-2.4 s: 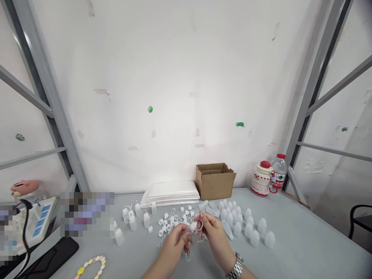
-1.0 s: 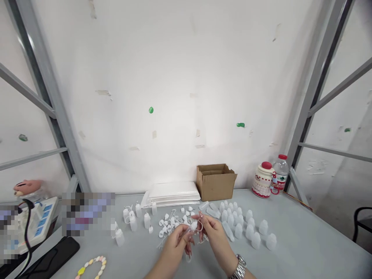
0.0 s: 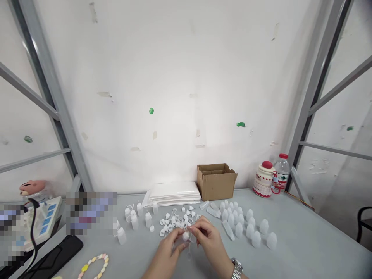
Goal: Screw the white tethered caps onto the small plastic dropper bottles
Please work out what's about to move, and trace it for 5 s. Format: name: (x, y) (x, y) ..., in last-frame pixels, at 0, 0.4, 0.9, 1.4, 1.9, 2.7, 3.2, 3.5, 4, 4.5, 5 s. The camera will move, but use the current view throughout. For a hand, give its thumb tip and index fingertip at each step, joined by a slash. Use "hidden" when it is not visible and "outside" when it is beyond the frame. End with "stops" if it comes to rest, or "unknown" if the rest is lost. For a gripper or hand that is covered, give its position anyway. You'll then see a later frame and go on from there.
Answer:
small plastic dropper bottle with tethered cap: (185, 236) (135, 233) stops
small translucent plastic dropper bottle: (229, 231) (229, 231) hidden hidden hidden (200, 217) (196, 215) (192, 220) (192, 222) (189, 224) (193, 226)
left hand: (186, 241)/(186, 234) (141, 233)/(138, 229) (140, 233)/(134, 222) (158, 244)/(159, 230) (179, 228)/(180, 227) (180, 213)/(179, 210) (182, 214)/(182, 213) (183, 215)/(182, 215) (184, 215)/(187, 215) (182, 216)/(188, 215) (188, 219)/(187, 216)
right hand: (192, 224)/(191, 233) (198, 214)/(193, 218) (213, 201)/(206, 202) (227, 217)/(225, 220) (227, 225)/(220, 226) (197, 217)/(200, 218) (196, 216)/(195, 214) (191, 222)/(191, 220) (191, 224)/(192, 223) (188, 224)/(191, 231) (191, 228)/(193, 227)

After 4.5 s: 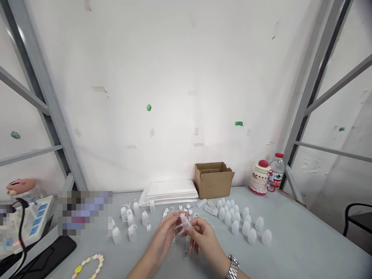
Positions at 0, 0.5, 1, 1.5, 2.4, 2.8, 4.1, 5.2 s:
left hand: (179, 215)/(186, 213) (185, 218)/(185, 215) (176, 212)/(179, 211) (180, 214)/(177, 216) (180, 220)/(185, 215) (181, 219)/(187, 215) (181, 217)/(184, 211) (185, 221)/(189, 223)
right hand: (185, 223)/(188, 230) (189, 227)/(190, 226) (185, 228)/(188, 233) (185, 228)/(187, 231) (186, 226)/(187, 232) (188, 222)/(188, 237) (190, 220)/(185, 229) (189, 225)/(184, 237)

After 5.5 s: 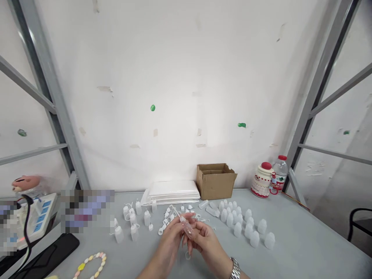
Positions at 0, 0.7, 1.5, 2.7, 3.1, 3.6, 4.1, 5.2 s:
small translucent plastic dropper bottle: (188, 229) (190, 226) (191, 227) (186, 230) (189, 225) (189, 222) (182, 211) (171, 213)
white nozzle screw cap: (182, 219) (185, 218) (185, 218) (179, 224) (186, 215) (186, 212) (189, 211) (171, 206)
left hand: (187, 221)/(192, 216) (182, 220)/(191, 214) (186, 222)/(191, 212) (180, 212)/(186, 215) (184, 215)/(187, 209) (188, 217)/(191, 218) (178, 211)/(178, 211) (173, 207)/(174, 206)
right hand: (189, 228)/(186, 234) (189, 229)/(191, 232) (188, 229)/(191, 232) (185, 233)/(186, 234) (193, 223)/(185, 232) (193, 217)/(188, 229) (201, 211)/(198, 210) (195, 220)/(185, 218)

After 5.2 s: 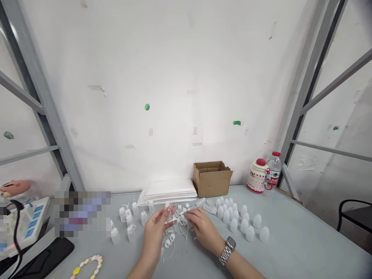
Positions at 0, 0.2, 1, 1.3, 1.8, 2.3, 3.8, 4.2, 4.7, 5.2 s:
small translucent plastic dropper bottle: (168, 212) (170, 212) (178, 218) (180, 220) (183, 224) (186, 236) (185, 224) (186, 222) (185, 224) (182, 222)
white nozzle screw cap: (167, 205) (170, 205) (182, 213) (184, 216) (188, 220) (191, 228) (189, 216) (192, 213) (190, 218) (186, 217)
thin white tether with ring and tip cap: hidden (183, 221) (193, 210) (190, 214) (194, 222) (196, 229) (194, 217) (192, 216) (191, 220) (190, 219)
left hand: (170, 206)/(171, 205) (172, 208)/(173, 207) (185, 218)/(181, 211) (185, 221)/(182, 211) (186, 225)/(189, 218) (193, 225)/(191, 218) (189, 221)/(191, 213) (190, 223)/(192, 215) (190, 225)/(191, 215) (188, 221)/(186, 216)
right hand: (192, 218)/(182, 216) (188, 223)/(182, 225) (197, 203)/(195, 207) (192, 209)/(192, 212) (190, 219)/(189, 217) (194, 225)/(192, 224) (196, 212)/(198, 225) (193, 215)/(194, 212) (190, 219)/(188, 216) (191, 213)/(191, 217)

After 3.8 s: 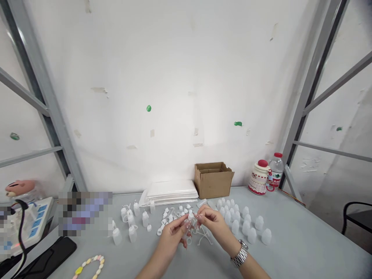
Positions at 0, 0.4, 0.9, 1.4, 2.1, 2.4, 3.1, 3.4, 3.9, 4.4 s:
white nozzle screw cap: (191, 217) (193, 214) (191, 219) (187, 218) (187, 220) (188, 222) (190, 225) (188, 223) (190, 226) (190, 225)
thin white tether with ring and tip cap: (195, 219) (193, 217) (192, 222) (191, 220) (192, 222) (192, 221) (191, 222) (191, 223) stops
left hand: (190, 222)/(192, 214) (191, 224)/(193, 216) (191, 226)/(192, 216) (190, 222)/(188, 217) (189, 222)/(184, 222) (190, 222)/(184, 224) (192, 226)/(185, 227) (191, 222)/(183, 224) (193, 227)/(186, 215) (191, 228)/(186, 216)
right hand: (197, 213)/(199, 226) (194, 216)/(195, 213) (191, 220)/(189, 217) (192, 215)/(192, 218) (195, 216)/(195, 218) (197, 212)/(196, 215) (191, 218)/(188, 220) (192, 219)/(187, 217) (192, 223)/(191, 222) (190, 222)/(191, 220)

